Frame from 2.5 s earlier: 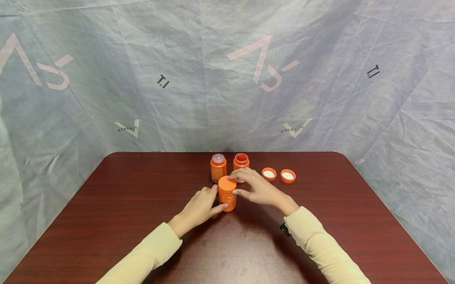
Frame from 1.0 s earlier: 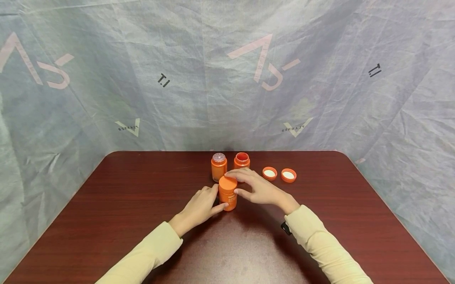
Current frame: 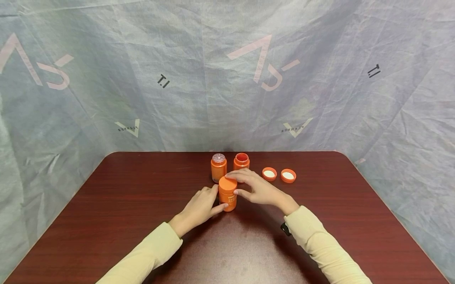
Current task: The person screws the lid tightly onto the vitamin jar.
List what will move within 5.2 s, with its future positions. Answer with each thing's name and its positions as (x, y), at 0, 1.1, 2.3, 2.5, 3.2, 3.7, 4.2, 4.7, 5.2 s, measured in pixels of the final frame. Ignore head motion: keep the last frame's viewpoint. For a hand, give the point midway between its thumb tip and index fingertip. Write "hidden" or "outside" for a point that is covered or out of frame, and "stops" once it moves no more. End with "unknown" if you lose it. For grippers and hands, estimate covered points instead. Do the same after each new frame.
orange vitamin jar: (228, 200) (229, 200) (227, 198) (225, 198) (213, 194) (203, 188) (195, 183) (190, 180) (190, 180)
orange screw lid: (228, 184) (228, 184) (226, 183) (224, 182) (212, 178) (201, 173) (193, 169) (188, 166) (187, 165)
left hand: (225, 198) (226, 197) (224, 197) (222, 196) (210, 195) (199, 188) (192, 183) (187, 180) (186, 177)
right hand: (230, 186) (231, 186) (234, 184) (237, 182) (258, 173) (268, 171) (270, 171) (271, 173) (271, 175)

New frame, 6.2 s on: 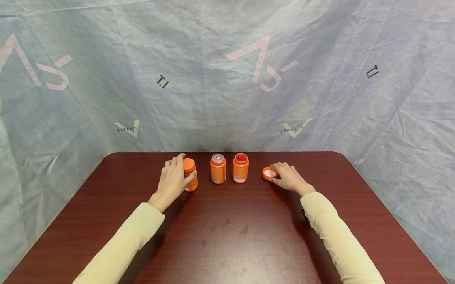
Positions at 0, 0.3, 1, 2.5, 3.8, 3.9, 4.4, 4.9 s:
orange jar with foil seal: (218, 170) (218, 170) (218, 170) (219, 171) (223, 183) (223, 184) (225, 187) (227, 191)
orange screw lid with white liner: (269, 174) (269, 171) (267, 169) (257, 175) (255, 176) stops
left hand: (191, 163) (196, 161) (207, 159) (218, 164) (223, 175) (223, 176) (224, 180) (227, 185)
right hand: (270, 173) (270, 172) (268, 170) (259, 176) (255, 176) stops

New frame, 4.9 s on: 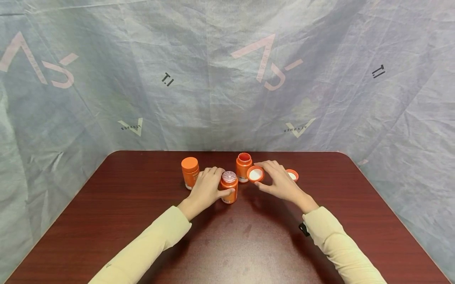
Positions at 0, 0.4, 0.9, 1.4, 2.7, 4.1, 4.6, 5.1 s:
orange screw lid with white liner: (255, 174) (254, 174) (251, 174) (249, 173) (244, 173) (238, 172) (235, 173) (232, 174)
left hand: (229, 183) (230, 185) (229, 187) (228, 188) (227, 192) stops
right hand: (255, 175) (254, 175) (252, 175) (249, 175) (244, 174) (240, 172) (237, 174) (234, 176)

